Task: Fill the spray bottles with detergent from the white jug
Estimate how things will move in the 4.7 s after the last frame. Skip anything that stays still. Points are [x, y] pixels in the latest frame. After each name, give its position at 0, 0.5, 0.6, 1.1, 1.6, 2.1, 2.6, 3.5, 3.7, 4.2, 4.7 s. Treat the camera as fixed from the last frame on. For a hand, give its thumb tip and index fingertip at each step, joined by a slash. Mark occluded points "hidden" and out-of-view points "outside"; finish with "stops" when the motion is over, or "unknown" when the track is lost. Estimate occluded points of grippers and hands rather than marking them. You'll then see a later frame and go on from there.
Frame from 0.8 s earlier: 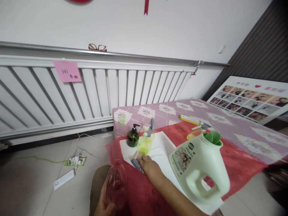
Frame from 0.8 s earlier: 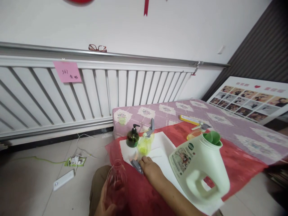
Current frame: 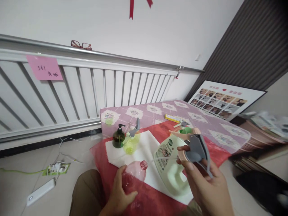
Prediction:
grey and pink trigger spray head: [194, 150] [155, 153] [152, 153] [151, 153] [148, 155] [147, 155] [148, 158] [147, 161] stops
right hand: [184, 160]/[186, 151] [152, 161]/[150, 155] [149, 163]/[147, 156] [150, 162]/[148, 156] [147, 164]/[145, 158] [146, 165]/[143, 159] [143, 167]/[144, 162] [138, 165]/[140, 162] [136, 165]/[140, 161] [137, 165]/[139, 159] [138, 165]/[138, 158]

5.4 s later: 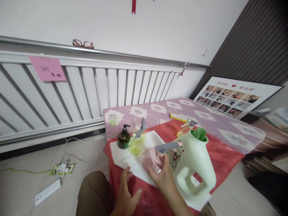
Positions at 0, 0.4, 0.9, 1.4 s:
translucent pink spray bottle: [150, 159] [151, 144] stops
grey and pink trigger spray head: [166, 148] [160, 133] [158, 133] [158, 133]
left hand: [136, 190]/[128, 168] [135, 186]/[134, 172] [135, 185]/[135, 175] [135, 186]/[134, 176]
right hand: [147, 165]/[159, 150] [147, 147]/[157, 137] [151, 165]/[157, 153] [198, 182]/[199, 175]

